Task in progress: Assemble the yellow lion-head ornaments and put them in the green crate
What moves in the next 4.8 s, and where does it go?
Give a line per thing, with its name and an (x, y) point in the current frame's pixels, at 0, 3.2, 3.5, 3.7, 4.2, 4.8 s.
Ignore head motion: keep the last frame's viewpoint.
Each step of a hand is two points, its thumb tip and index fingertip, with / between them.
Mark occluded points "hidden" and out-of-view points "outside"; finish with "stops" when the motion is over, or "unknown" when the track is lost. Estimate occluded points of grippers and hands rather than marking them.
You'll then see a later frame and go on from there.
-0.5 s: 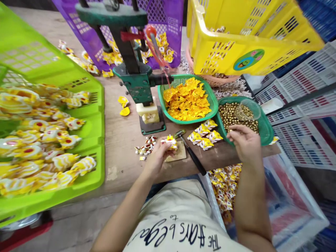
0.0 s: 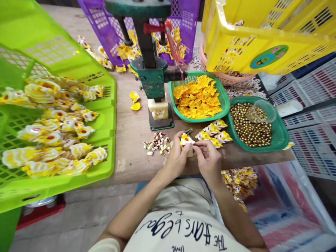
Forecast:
yellow and white lion-head ornament: (186, 141) (188, 147) (187, 149) (180, 149) (189, 147) (183, 154)
yellow and white plastic jaw piece: (134, 97) hidden (128, 96) (133, 118) (175, 141) (180, 143)
right hand: (194, 147)/(195, 145) (183, 154)/(187, 138) (182, 155)/(185, 142) (174, 155)/(176, 140) (186, 155)/(186, 139) (185, 158)/(182, 142)

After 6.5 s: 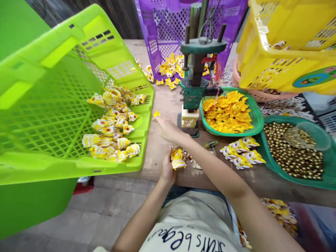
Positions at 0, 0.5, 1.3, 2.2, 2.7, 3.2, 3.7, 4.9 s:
yellow and white lion-head ornament: (178, 162) (188, 165) (207, 171) (213, 176) (210, 176) (207, 165) (220, 169) (189, 127)
yellow plastic cover piece: (156, 115) (171, 135) (209, 159) (213, 167) (209, 168) (203, 156) (220, 164) (190, 125)
right hand: (155, 125)/(151, 122) (169, 136)/(168, 129) (213, 165)/(212, 152) (218, 171)/(216, 160) (216, 173)/(213, 169) (209, 175)/(214, 156) (220, 168)/(217, 162) (189, 135)/(188, 129)

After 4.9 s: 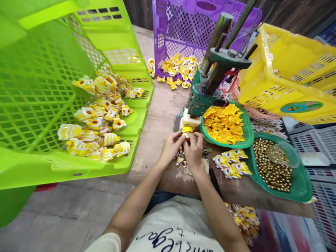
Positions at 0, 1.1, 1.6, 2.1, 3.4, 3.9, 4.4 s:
yellow and white lion-head ornament: (187, 132) (187, 131) (187, 131) (187, 131) (187, 131) (186, 131) (210, 159)
press lever with red knob: (230, 83) (230, 83) (223, 100) (213, 124) hidden (228, 82) (228, 82)
left hand: (187, 136)/(188, 131) (172, 128)/(175, 126) (179, 119)/(181, 114) (179, 119)/(180, 113) (172, 113)/(173, 116) (190, 134)/(183, 132) (202, 156)/(207, 165)
right hand: (187, 139)/(186, 133) (204, 133)/(201, 131) unknown

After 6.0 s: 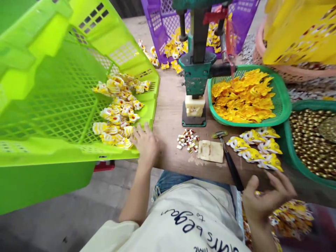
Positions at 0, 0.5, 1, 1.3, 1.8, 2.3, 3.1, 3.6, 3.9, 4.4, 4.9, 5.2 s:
yellow and white lion-head ornament: hidden hidden (203, 144) (206, 148) (209, 150) (207, 150) (204, 149) (205, 149) (203, 150) stops
tiny red and white insert: hidden hidden hidden hidden hidden hidden hidden hidden (181, 139) (204, 143) stops
right hand: (252, 177)/(267, 172) (216, 168)/(211, 163) (207, 148)/(209, 138) (213, 149)/(210, 140) (208, 155)/(210, 142) (210, 155)/(209, 142) (208, 154)/(204, 144) (211, 159)/(208, 146) (210, 154)/(203, 145) (204, 143)/(209, 145) (204, 141)/(211, 145) (207, 142)/(209, 146)

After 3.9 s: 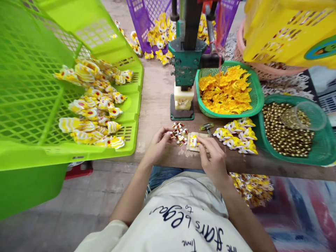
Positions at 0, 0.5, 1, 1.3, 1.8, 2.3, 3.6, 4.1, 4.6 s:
yellow and white lion-head ornament: (193, 141) (193, 144) (193, 144) (193, 144) (195, 143) (196, 143) (197, 131) (200, 133) (202, 134)
small hammer with black handle: (210, 134) (210, 134) (210, 134) (210, 134) (219, 146) (214, 154) (212, 139) stops
tiny red and white insert: (171, 133) (193, 135) (194, 134) (194, 135) (194, 136) (196, 136) hidden hidden hidden
left hand: (172, 133)/(175, 131) (196, 127)/(190, 131) (193, 134)/(189, 139) (195, 135)/(190, 140) (195, 135)/(189, 139) (195, 135)/(189, 139) (190, 124)/(186, 127) (198, 131)/(200, 129) (208, 133)/(204, 125)
right hand: (200, 144)/(193, 137) (194, 135)/(198, 137) (192, 133)/(199, 137) (196, 134)/(197, 138) (221, 157)/(221, 155) (218, 168)/(215, 172) (276, 138)/(272, 135) (267, 139)/(268, 138) (281, 132)/(278, 130)

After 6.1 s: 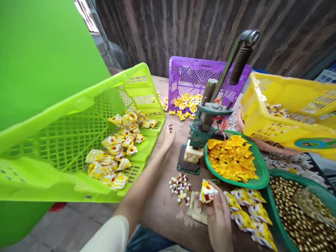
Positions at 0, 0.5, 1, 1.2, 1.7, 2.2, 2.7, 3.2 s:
yellow and white lion-head ornament: (208, 192) (202, 197) (195, 203) (203, 204) (208, 219) (202, 217) (204, 213) (205, 208)
yellow and white plastic jaw piece: hidden hidden (171, 151) (185, 183) (199, 195) (202, 200) (204, 196) (204, 194)

